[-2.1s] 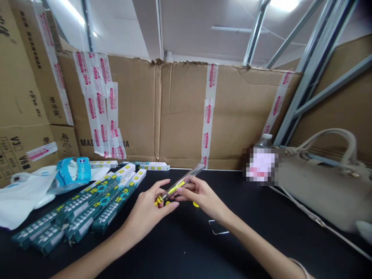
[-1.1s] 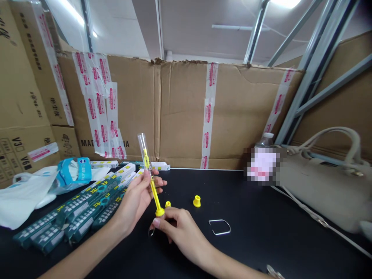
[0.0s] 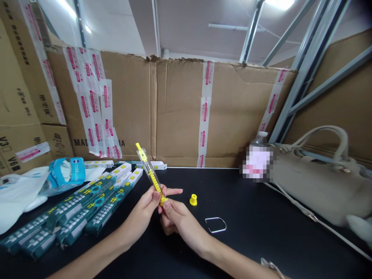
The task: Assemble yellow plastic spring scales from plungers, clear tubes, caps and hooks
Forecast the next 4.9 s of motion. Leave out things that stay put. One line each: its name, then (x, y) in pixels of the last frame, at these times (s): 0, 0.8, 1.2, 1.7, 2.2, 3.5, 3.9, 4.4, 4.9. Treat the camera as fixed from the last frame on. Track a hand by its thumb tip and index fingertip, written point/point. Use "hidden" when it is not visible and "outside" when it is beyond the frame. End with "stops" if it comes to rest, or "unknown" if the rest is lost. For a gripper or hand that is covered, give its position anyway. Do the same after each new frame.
left hand: (164, 188)/(171, 194) (160, 181)/(160, 181) (164, 185)/(166, 186) (161, 180)/(162, 181) (161, 181)/(165, 185) (159, 177)/(163, 181) (158, 175)/(162, 178) (166, 184)/(169, 183) (165, 183)/(166, 177)
right hand: (164, 197)/(161, 214) (164, 204)/(159, 194) (163, 206)/(165, 194) (163, 210)/(163, 197) (164, 208)/(168, 192) (161, 220)/(162, 211) (163, 221)/(163, 220) (164, 202)/(169, 199) (183, 182)/(183, 186)

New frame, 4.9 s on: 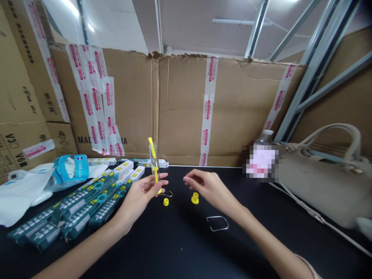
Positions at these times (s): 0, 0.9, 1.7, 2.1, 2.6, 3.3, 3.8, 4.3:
clear spring scale tube with yellow plunger and hook: (155, 166) (158, 171) (169, 178) (167, 179) (168, 180) (164, 181) (162, 187) (163, 187)
large yellow tube cap: (195, 198) (194, 199) (197, 167) (194, 170) (192, 170) (186, 175) stops
left hand: (166, 181)/(167, 175) (160, 179)/(163, 175) (159, 183)/(160, 190) (158, 185)/(158, 193) (159, 183)/(164, 180) (156, 182)/(161, 181) (165, 187)/(164, 186) (166, 185)/(165, 188)
right hand: (184, 180)/(185, 184) (184, 206)/(180, 186) (194, 170)/(190, 165) (193, 173)/(188, 165) (193, 173)/(189, 162) (187, 180)/(187, 174) (189, 177)/(186, 170) (189, 176)/(185, 172)

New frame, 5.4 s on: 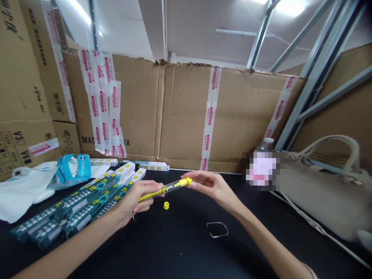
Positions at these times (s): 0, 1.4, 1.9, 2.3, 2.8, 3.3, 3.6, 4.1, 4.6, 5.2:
small yellow screw cap: (166, 205) (195, 173) (188, 181) (190, 180) (189, 178) (191, 183) (191, 178) stops
left hand: (166, 185)/(163, 194) (164, 183)/(163, 192) (167, 188)/(163, 194) (167, 188)/(166, 192) (166, 186)/(165, 191) (169, 191)/(166, 195) (166, 185)/(165, 192) (166, 188)/(163, 193) (167, 191)/(162, 197) (166, 196)/(160, 201)
right hand: (189, 188)/(186, 178) (195, 174)/(192, 169) (189, 179)/(186, 182) (191, 175)/(185, 184) (190, 180)/(187, 173) (190, 175)/(193, 189) (190, 180)/(188, 175) (191, 181)/(187, 171) (194, 176)/(189, 167) (192, 180)/(189, 167)

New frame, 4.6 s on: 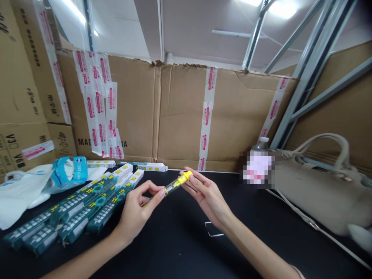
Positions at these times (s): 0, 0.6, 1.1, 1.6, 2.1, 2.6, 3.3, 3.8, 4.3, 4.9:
left hand: (165, 192)/(160, 198) (164, 197)/(158, 202) (165, 198)/(159, 204) (164, 200)/(157, 204) (163, 203)/(158, 206) (165, 201)/(159, 205) stops
right hand: (191, 177)/(186, 167) (189, 181)/(186, 167) (188, 180)/(185, 176) (189, 181)/(186, 169) (189, 182)/(188, 179) (188, 182)/(187, 174) (188, 182)/(190, 177) (188, 182)/(188, 175) (188, 181)/(185, 173) (188, 182)/(185, 174)

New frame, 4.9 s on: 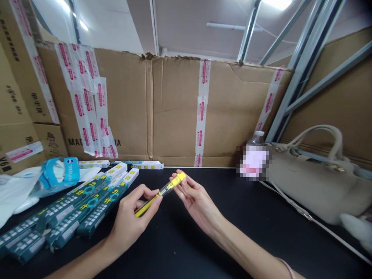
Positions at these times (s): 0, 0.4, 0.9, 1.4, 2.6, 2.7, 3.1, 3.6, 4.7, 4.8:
clear spring scale tube with yellow plunger and hook: (158, 196) (159, 196) (158, 196) (159, 193) (142, 205) (143, 205) (143, 210) stops
large yellow tube cap: (178, 179) (178, 178) (179, 178) (178, 175) (168, 189) (168, 191) (171, 202) stops
small yellow screw cap: (183, 176) (182, 176) (183, 176) (182, 172) (172, 187) (172, 189) (175, 200) stops
U-shaped metal wire handle: (205, 227) (205, 227) (205, 227) (205, 227) (205, 227) (205, 227) (192, 233) (176, 199) (163, 206) (164, 207)
left hand: (160, 199)/(152, 204) (160, 199)/(153, 204) (162, 198)/(155, 203) (162, 195)/(165, 189) (161, 197)/(163, 192) (161, 198)/(165, 188) (172, 206)/(173, 196) (169, 209)/(172, 198) (167, 209)/(169, 199) (167, 211)/(168, 201)
right hand: (181, 180)/(179, 172) (181, 179)/(180, 172) (182, 179)/(179, 175) (181, 176)/(178, 168) (195, 212)/(191, 194) (204, 219)/(200, 207) (198, 224)/(195, 219) (187, 194)/(182, 197) (178, 199)/(172, 200) (180, 200)/(172, 200)

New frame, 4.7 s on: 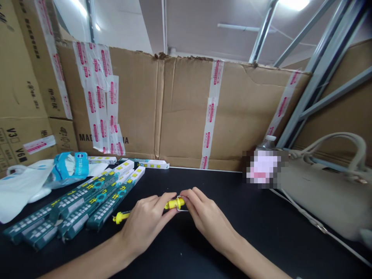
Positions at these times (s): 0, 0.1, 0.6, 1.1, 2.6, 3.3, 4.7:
large yellow tube cap: (177, 203) (176, 203) (176, 205) (181, 210) (179, 214) (176, 208) (174, 210)
small yellow screw cap: (181, 201) (181, 202) (179, 205) (186, 209) (184, 214) (181, 207) (179, 210)
U-shaped metal wire handle: (183, 205) (182, 207) (184, 212) (186, 218) (182, 219) (180, 213) (178, 216)
left hand: (174, 209)/(176, 199) (174, 211)/(175, 201) (178, 209)/(172, 211) (180, 216)/(177, 216) (171, 219)/(177, 207) (172, 214)/(172, 207) (166, 214)/(167, 213)
right hand: (186, 199)/(179, 200) (187, 201)/(180, 200) (184, 205)/(180, 205) (191, 205)/(187, 214) (174, 225)/(179, 211) (179, 215)/(174, 203) (171, 221)/(169, 200)

